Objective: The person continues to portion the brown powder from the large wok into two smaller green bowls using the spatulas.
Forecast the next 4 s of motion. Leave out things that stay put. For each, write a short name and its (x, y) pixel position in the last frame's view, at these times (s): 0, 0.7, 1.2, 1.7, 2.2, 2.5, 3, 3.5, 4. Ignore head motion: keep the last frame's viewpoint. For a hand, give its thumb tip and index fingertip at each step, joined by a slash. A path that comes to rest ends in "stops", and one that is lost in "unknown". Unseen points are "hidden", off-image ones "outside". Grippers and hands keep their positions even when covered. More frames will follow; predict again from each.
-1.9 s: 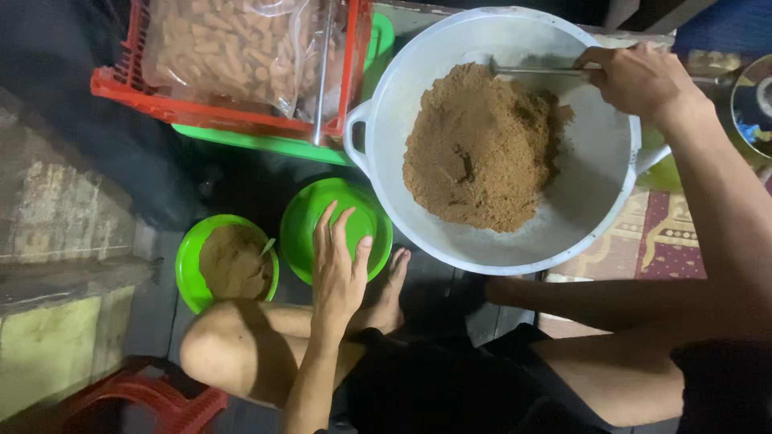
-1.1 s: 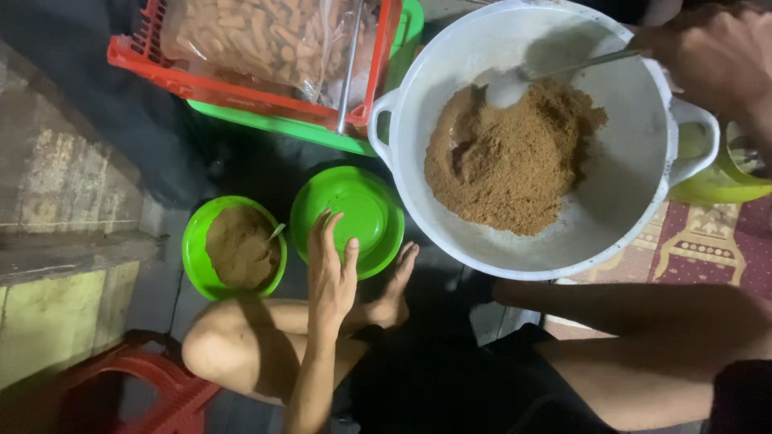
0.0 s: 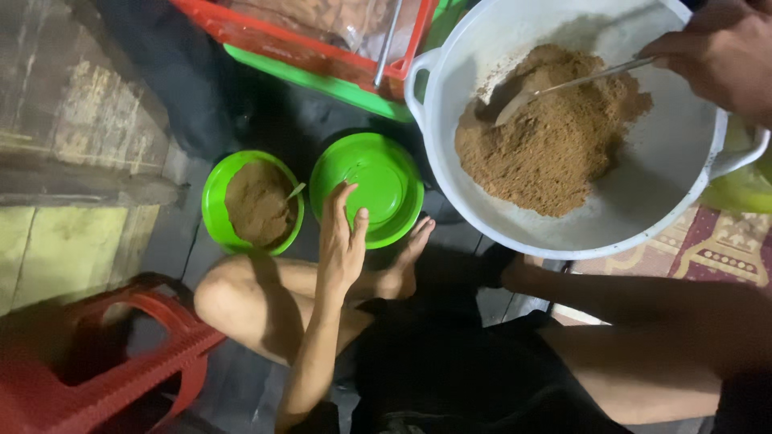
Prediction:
long-handled metal spatula: (591, 77) (582, 82) (567, 138) (543, 162) (508, 119) (445, 122) (381, 117) (374, 107) (379, 108)
left hand: (361, 211)/(354, 186) (371, 228)/(358, 193) (356, 230)/(355, 197) (350, 203)/(353, 178) (330, 210)/(338, 188) (311, 214)/(319, 196) (316, 212)/(318, 211) (347, 225)/(335, 226) (348, 234)/(344, 231)
right hand: (654, 54)/(644, 47) (634, 104)/(636, 105) (603, 178)/(586, 170) (555, 206)/(543, 196) (503, 181)/(491, 178) (445, 179)/(432, 179) (387, 177)/(379, 181) (380, 168)/(372, 171) (385, 169)/(379, 168)

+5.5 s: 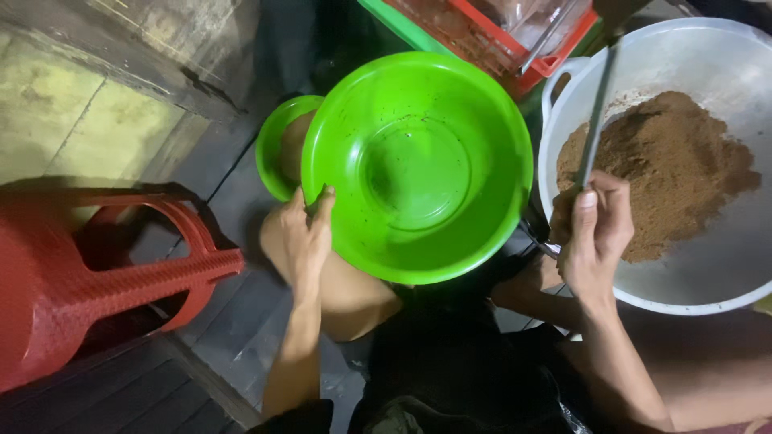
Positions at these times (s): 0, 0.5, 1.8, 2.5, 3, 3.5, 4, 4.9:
long-handled metal spatula: (600, 106) (699, 113) (670, 151) (625, 152) outside (738, 233) (703, 220) (696, 212)
green plastic bowl: (416, 168) (460, 151) (505, 168) (467, 173) (468, 183) (471, 166) (464, 167) (459, 179)
left hand: (329, 192)/(324, 186) (358, 163)/(346, 133) (407, 154)/(398, 146) (363, 167)/(355, 171) (370, 172)/(359, 168) (377, 181)/(366, 155) (379, 191)/(376, 153) (371, 169)/(364, 122)
right hand: (587, 196)/(576, 189) (667, 211)/(653, 203) (632, 214)/(618, 226) (679, 219)/(653, 232) outside outside/(770, 252) (735, 256)/(723, 231) (726, 255)/(719, 231)

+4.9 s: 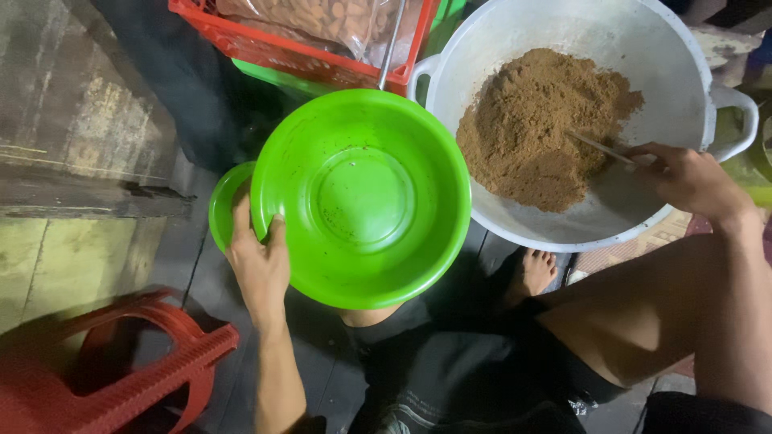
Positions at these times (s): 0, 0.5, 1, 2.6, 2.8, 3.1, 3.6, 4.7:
long-handled metal spatula: (600, 146) (600, 145) (614, 146) (634, 133) (642, 125) (625, 128) (578, 134) (434, 191)
green plastic bowl: (361, 199) (388, 196) (383, 196) (372, 212) (369, 215) (371, 217) (383, 216) (363, 223)
left hand: (275, 219)/(251, 183) (287, 193)/(270, 169) (284, 194)/(272, 169) (281, 216)/(267, 193) (281, 221)/(265, 199) (278, 223)/(265, 202) (291, 220)/(275, 200) (281, 237)/(265, 219)
right hand: (638, 175)/(627, 156) (643, 171)/(634, 156) (666, 169)/(648, 158) (691, 150)/(680, 137) (698, 142)/(687, 129) unknown

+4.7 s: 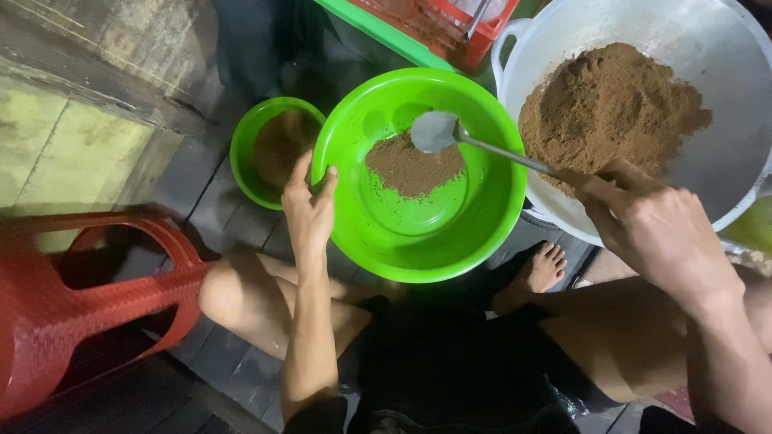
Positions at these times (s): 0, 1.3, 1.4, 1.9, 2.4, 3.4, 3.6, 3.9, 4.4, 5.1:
long-handled metal spatula: (507, 154) (623, 100) (624, 100) (624, 106) (630, 111) (671, 175) (678, 187) (640, 167) (642, 168) (646, 174)
green plastic bowl: (419, 175) (400, 192) (402, 191) stops
left hand: (330, 170)/(317, 148) (342, 195)/(326, 187) (345, 193)/(330, 187) (361, 192)/(349, 185) (361, 195)/(350, 189) (384, 157)/(377, 139) (385, 158)/(383, 142) (388, 164)/(388, 151) (384, 152)/(401, 140) (377, 146)/(415, 136)
right hand: (588, 199)/(580, 185) (666, 147)/(669, 129) (667, 148)/(670, 131) (666, 153)/(667, 137) (672, 154)/(671, 142) unknown

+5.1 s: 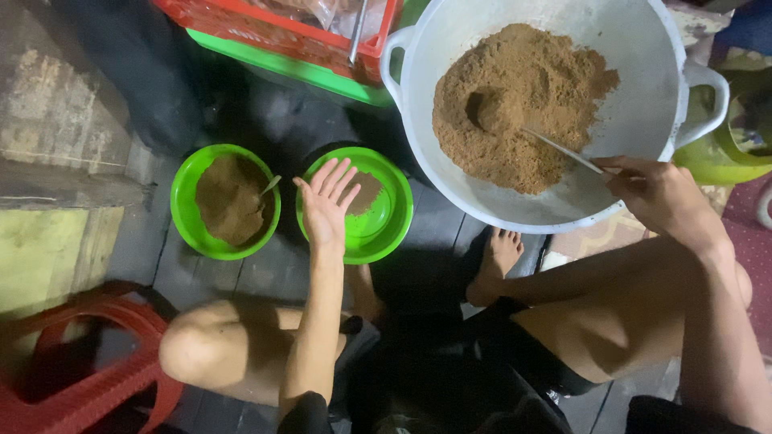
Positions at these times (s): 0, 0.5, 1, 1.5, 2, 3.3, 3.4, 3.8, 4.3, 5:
long-handled metal spatula: (563, 149) (565, 147) (576, 140) (496, 149) (371, 206) (391, 206) (388, 211) (398, 222) (384, 205) (379, 206)
left hand: (294, 183)/(336, 160) (293, 186)/(335, 161) (301, 170)/(345, 142) (306, 139)/(354, 104) (261, 204)/(289, 172) (273, 224)/(299, 201) (274, 223)/(301, 201) (281, 228)/(308, 205) (278, 224)/(308, 201) (272, 218)/(290, 200)
right hand: (613, 183)/(596, 165) (614, 182)/(598, 165) (634, 181)/(619, 159) (576, 189)/(554, 167) (420, 226)/(410, 213) (424, 229)/(415, 217) (422, 233)/(422, 231) (443, 245)/(436, 240) (418, 227)/(420, 226) (428, 235)/(409, 222)

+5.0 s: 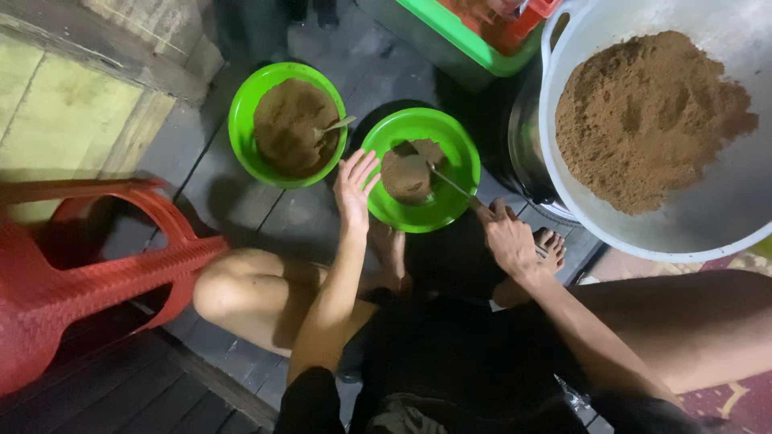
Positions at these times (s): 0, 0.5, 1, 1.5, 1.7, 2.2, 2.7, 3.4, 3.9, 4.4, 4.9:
long-handled metal spatula: (451, 182) (465, 193) (682, 153) (735, 199) (722, 211) (683, 187) (692, 174) (694, 174) (704, 168) (713, 149) (579, 146)
left hand: (342, 161)/(362, 148) (334, 162)/(368, 139) (357, 144)/(398, 119) (422, 119)/(464, 89) (447, 106)/(493, 77) (449, 101)/(494, 73) (455, 101)/(502, 73) (459, 105)/(508, 79) (462, 103)/(509, 79) (457, 98)/(504, 72) (404, 110)/(429, 91)
right hand: (494, 225)/(476, 207) (502, 243)/(492, 222) (735, 228)/(723, 201) outside outside (729, 213)/(701, 202) (735, 214)/(719, 196) (737, 212)/(720, 194) (752, 215)/(733, 193) outside/(758, 180) (649, 188)/(620, 174)

